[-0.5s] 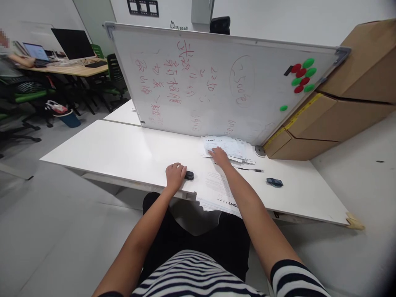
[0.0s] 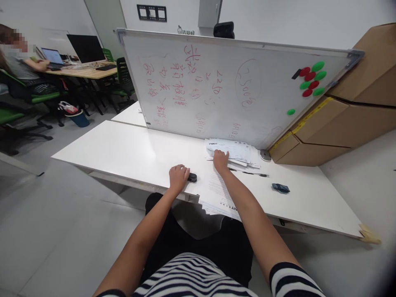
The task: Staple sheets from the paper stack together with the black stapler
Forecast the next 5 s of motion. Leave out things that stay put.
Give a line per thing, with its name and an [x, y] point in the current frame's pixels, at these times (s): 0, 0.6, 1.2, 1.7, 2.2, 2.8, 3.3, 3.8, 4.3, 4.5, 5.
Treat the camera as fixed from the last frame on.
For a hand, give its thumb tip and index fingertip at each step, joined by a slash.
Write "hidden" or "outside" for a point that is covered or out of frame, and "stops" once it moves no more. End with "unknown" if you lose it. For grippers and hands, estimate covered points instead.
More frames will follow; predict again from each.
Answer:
printed paper sheets with logo: [229, 152] [230, 169] [232, 185] [231, 181] [233, 178] [228, 176] [220, 179] [229, 172] [226, 197] [214, 198] [203, 202]
left hand: [188, 170]/[188, 171] [193, 165]/[194, 163] [212, 178]/[204, 182] [217, 174]/[216, 170] [221, 170]/[212, 160] [224, 178]/[220, 173] [221, 182]/[219, 178] [226, 184]/[226, 178] [194, 181]/[193, 175] [193, 183]/[192, 177] [196, 175]/[195, 172]
right hand: [218, 155]/[214, 153] [262, 166]/[260, 176] [264, 178]/[257, 181] [270, 185]/[259, 189] [250, 186]/[251, 180] [241, 183]/[240, 178] [236, 189]/[232, 184] [239, 201]/[237, 196] [241, 215]/[236, 213] [230, 214]/[225, 214] [220, 215]/[215, 217]

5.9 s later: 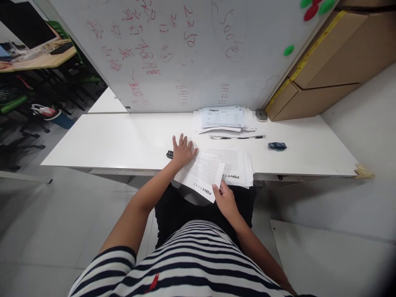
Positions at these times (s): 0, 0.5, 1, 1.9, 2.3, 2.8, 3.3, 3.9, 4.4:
printed paper sheets with logo: [200, 176] [199, 176] [218, 175] [228, 162] [222, 162] stops
left hand: [198, 149]/[196, 141] [190, 141]/[190, 141] [182, 141]/[180, 144] [180, 143]/[179, 146] stops
right hand: [214, 185]/[211, 184] [212, 187]/[211, 182] [235, 183]/[233, 178] [245, 170]/[243, 166] [242, 159]/[241, 143] [214, 128]/[216, 122] [219, 123]/[218, 124] [202, 126]/[211, 116] [203, 127]/[212, 119]

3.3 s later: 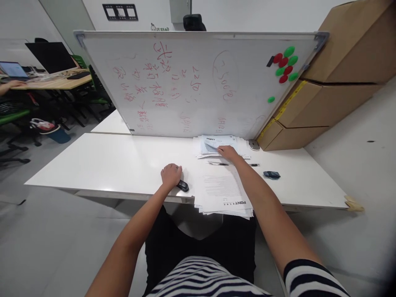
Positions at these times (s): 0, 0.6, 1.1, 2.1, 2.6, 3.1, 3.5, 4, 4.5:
white paper sheets with blue form: [219, 144] [220, 146] [219, 146] [218, 146] [219, 146] [207, 143] [235, 164] [241, 184] [235, 184]
left hand: [180, 167]/[179, 169] [180, 166]/[179, 169] [180, 167]/[179, 169] [180, 166]/[179, 169] [179, 166]/[179, 169] [178, 167]/[178, 170] [189, 167]/[201, 168] [213, 182]/[211, 184] [205, 175]/[203, 184]
right hand: [218, 150]/[217, 151] [203, 152]/[211, 143] [204, 153]/[212, 146] [207, 154]/[209, 150] [212, 155]/[209, 153] [217, 148]/[215, 147] [264, 183]/[262, 185] [258, 197]/[257, 194] [255, 197]/[249, 196]

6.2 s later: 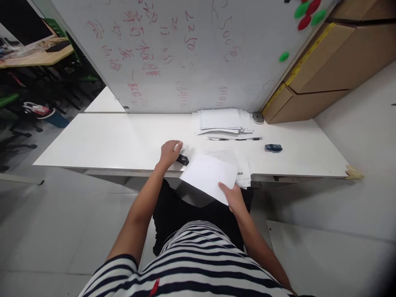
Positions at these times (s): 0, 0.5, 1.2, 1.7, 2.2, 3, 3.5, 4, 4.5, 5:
white paper sheets with blue form: [209, 176] [204, 177] [203, 179] [204, 180] [201, 178] [213, 174] [226, 174] [223, 171] [220, 162] [219, 163]
left hand: [181, 143]/[183, 144] [188, 144]/[187, 145] [185, 149]/[183, 158] [186, 148]/[185, 158] [193, 149]/[191, 149] [185, 144]/[185, 146] stops
right hand: [219, 182]/[220, 180] [213, 183]/[214, 181] [214, 185]/[213, 181] [215, 186]/[214, 183] [210, 186]/[208, 184] [225, 185]/[224, 184] [239, 182]/[238, 182] [235, 180]/[234, 179] [236, 161]/[243, 150] [240, 166]/[246, 153]

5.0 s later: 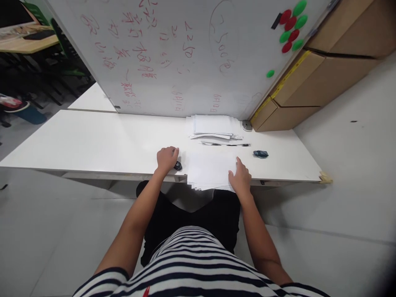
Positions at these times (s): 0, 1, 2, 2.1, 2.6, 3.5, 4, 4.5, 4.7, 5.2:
black stapler: [176, 165] [174, 163] [175, 164] [175, 164] [175, 164] [174, 164] [174, 165] [173, 167] [185, 165] [185, 165]
plain white paper sheets: [213, 125] [211, 126] [210, 124] [211, 125] [211, 125] [210, 126] [207, 126] [214, 142] [215, 158] [219, 160]
left hand: [178, 149]/[177, 152] [177, 149]/[176, 153] [176, 148]/[176, 153] [176, 149]/[176, 153] [176, 148]/[176, 153] [177, 148]/[176, 153] [176, 149]/[176, 153] [176, 149]/[176, 151] [175, 144]/[183, 145] [201, 154]/[195, 158]
right hand: [231, 171]/[237, 159] [213, 134]/[211, 133] [208, 131]/[210, 133] [206, 134]/[208, 134] [205, 135]/[208, 135] [206, 134]/[207, 136] [209, 130]/[209, 132] [236, 148]/[233, 160] [239, 158]/[235, 168] [238, 161]/[235, 161]

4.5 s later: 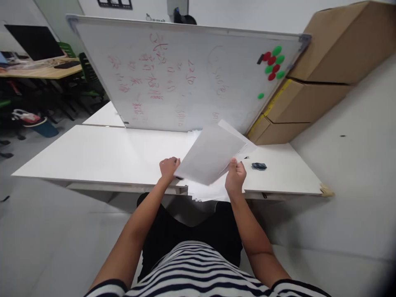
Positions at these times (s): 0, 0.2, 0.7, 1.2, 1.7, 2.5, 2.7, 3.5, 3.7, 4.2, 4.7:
black stapler: [176, 176] [187, 172] [187, 172] [187, 172] [187, 172] [178, 171] stops
plain white paper sheets: [213, 153] [215, 168] [218, 170] [220, 168] [209, 166] [207, 196] [202, 194] [200, 194] [200, 194] [195, 192] [196, 196]
left hand: [179, 160]/[178, 162] [179, 155]/[185, 157] [202, 164]/[196, 168] [208, 171]/[204, 168] [204, 170]/[202, 169] [176, 161]/[178, 165] [176, 162]/[179, 165] [176, 161]/[177, 168] [176, 160]/[176, 168] [177, 160]/[176, 169] [191, 165]/[187, 164]
right hand: [233, 159]/[232, 170] [237, 168]/[234, 178] [236, 171]/[234, 171] [231, 171]/[228, 167] [221, 175]/[226, 167] [222, 206]/[219, 206] [216, 203]/[213, 205] [215, 203]/[213, 202] [216, 204]/[214, 203] [211, 203]/[208, 203] [208, 205]/[205, 207]

